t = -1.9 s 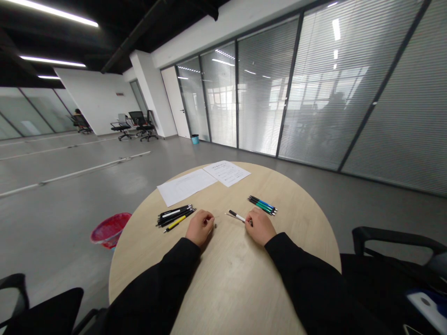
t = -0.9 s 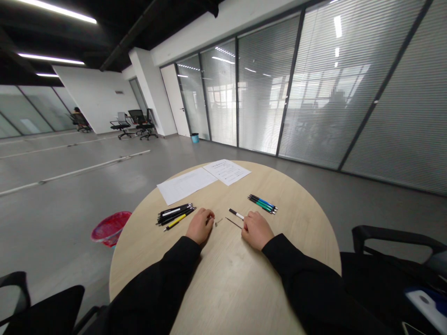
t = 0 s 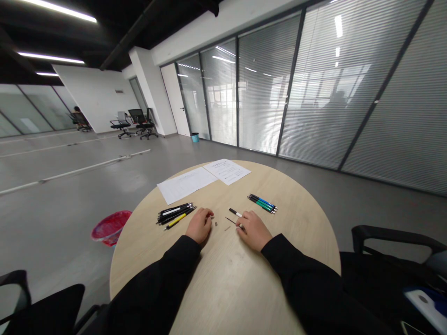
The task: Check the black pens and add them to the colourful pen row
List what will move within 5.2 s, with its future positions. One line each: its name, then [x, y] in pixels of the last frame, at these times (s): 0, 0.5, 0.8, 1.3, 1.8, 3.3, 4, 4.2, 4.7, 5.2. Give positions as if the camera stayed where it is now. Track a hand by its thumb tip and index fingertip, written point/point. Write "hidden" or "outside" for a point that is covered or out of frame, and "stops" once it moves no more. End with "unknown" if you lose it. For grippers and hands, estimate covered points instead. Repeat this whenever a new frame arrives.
white pen with black grip: [239, 215] [237, 214] [237, 214] [237, 214] [239, 215] [242, 209] [245, 206] [244, 207] stops
thin black ink refill: [233, 222] [233, 222] [233, 222] [233, 222] [233, 222] [238, 223] [229, 208] [225, 206] [219, 206] [214, 206]
left hand: [209, 219]/[213, 217] [210, 219]/[214, 217] [210, 219]/[213, 217] [210, 219]/[213, 218] [211, 219]/[214, 218] [231, 218]/[229, 224] [219, 212]/[221, 215] [214, 213]/[218, 216] [210, 209]/[212, 212] [207, 210]/[208, 212]
right hand: [239, 228]/[238, 227] [234, 230]/[234, 232] [234, 230]/[235, 232] [235, 230]/[235, 231] [244, 218]/[244, 220] [249, 213]/[251, 215] [252, 210]/[253, 212] [252, 211]/[252, 212] [249, 210]/[249, 211] [250, 209]/[249, 210]

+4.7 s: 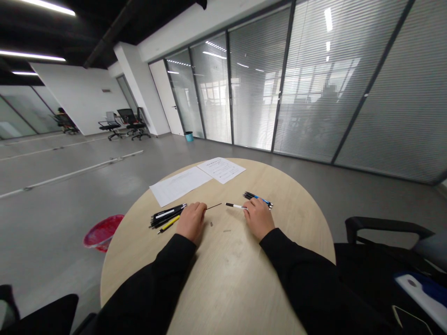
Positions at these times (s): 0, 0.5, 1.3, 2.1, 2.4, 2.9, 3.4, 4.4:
white pen with black grip: [237, 206] [235, 205] [235, 204] [227, 215] [228, 213] [227, 214] [227, 215] [235, 207]
left hand: [205, 210]/[207, 213] [202, 211]/[203, 213] [204, 212]/[206, 215] [212, 216]/[214, 213] [209, 215]/[211, 210] [211, 214]/[212, 217] [213, 214]/[212, 216] [229, 228]/[226, 234]
right hand: [244, 209]/[244, 210] [245, 207]/[245, 209] [245, 206]/[243, 207] [238, 217]/[238, 218] [239, 215]/[239, 217] [238, 216]/[238, 217] [238, 216]/[237, 217] [245, 211]/[245, 213]

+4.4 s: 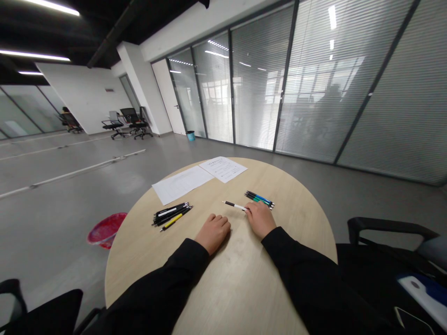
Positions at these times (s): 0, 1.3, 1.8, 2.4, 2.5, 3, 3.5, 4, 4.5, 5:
white pen with black grip: [236, 206] [230, 212] [230, 213] [229, 214] [229, 214] [229, 214] [229, 216] [231, 212] stops
left hand: [230, 227]/[228, 232] [210, 213]/[211, 214] [211, 214]/[213, 215] [215, 215]/[215, 210] [214, 215]/[214, 212] [215, 215]/[214, 217] [216, 216]/[215, 218] [212, 217]/[212, 216] [217, 219]/[210, 224] [214, 217]/[211, 224]
right hand: [246, 210]/[246, 212] [241, 214]/[241, 215] [241, 215]/[240, 216] [241, 216]/[239, 217] [240, 215]/[239, 216] [240, 215]/[239, 216] [240, 216]/[239, 217] [242, 214]/[241, 215] stops

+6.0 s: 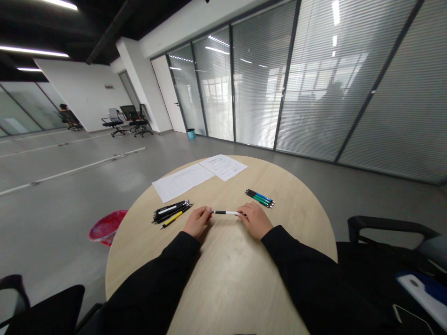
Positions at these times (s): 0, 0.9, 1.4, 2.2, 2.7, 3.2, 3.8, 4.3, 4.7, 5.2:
left hand: [213, 208]/[211, 219] [217, 211]/[213, 219] [218, 216]/[215, 210] [216, 212]/[212, 218] [213, 208]/[211, 220] [218, 218]/[214, 215] [217, 212]/[212, 223] [214, 209]/[213, 221] [218, 214]/[214, 218] [217, 211]/[212, 223]

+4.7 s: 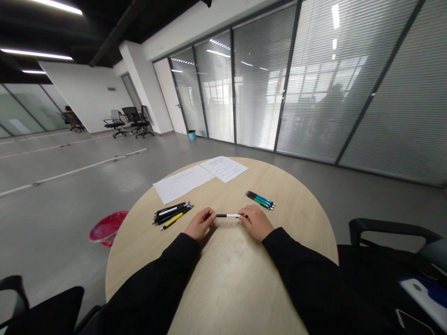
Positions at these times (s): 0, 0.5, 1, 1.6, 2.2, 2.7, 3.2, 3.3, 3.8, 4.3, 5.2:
white pen with black grip: [228, 215] [228, 216] [226, 216] [219, 217] stops
small metal pen tip: [215, 215] hidden hidden [213, 202] [217, 200] stops
left hand: [218, 215]/[215, 220] [218, 212]/[213, 225] [215, 212]/[211, 220] [218, 210]/[221, 211] [221, 212]/[224, 212] stops
right hand: [240, 216]/[238, 218] [239, 217]/[238, 218] [237, 219]/[235, 221] [224, 241]/[220, 238] [223, 243]/[222, 242] stops

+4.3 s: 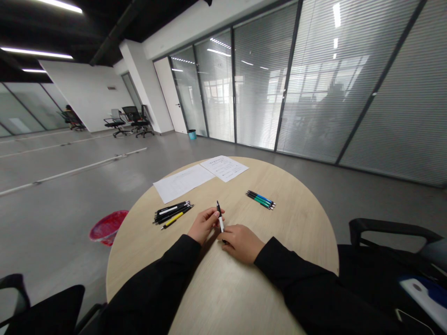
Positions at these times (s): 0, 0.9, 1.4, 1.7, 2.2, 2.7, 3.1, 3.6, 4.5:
white pen with black grip: [221, 219] [220, 219] [221, 218] [220, 217] [219, 217] [221, 216] [226, 215] [249, 205] [257, 203]
small metal pen tip: [218, 202] [217, 202] [217, 200] [216, 200] [215, 201] [207, 205] [222, 202] [237, 198] [245, 197]
left hand: [222, 213]/[224, 213] [222, 212]/[224, 213] [221, 212]/[224, 212] [221, 212]/[224, 212] [220, 211]/[222, 212] [216, 210]/[215, 211] stops
right hand: [223, 247]/[221, 243] [223, 244]/[222, 243] [223, 243]/[222, 242] [224, 243]/[222, 242] [224, 244]/[221, 241] [234, 228]/[229, 222] [242, 220]/[243, 219] [262, 210]/[262, 212] [268, 211]/[271, 212]

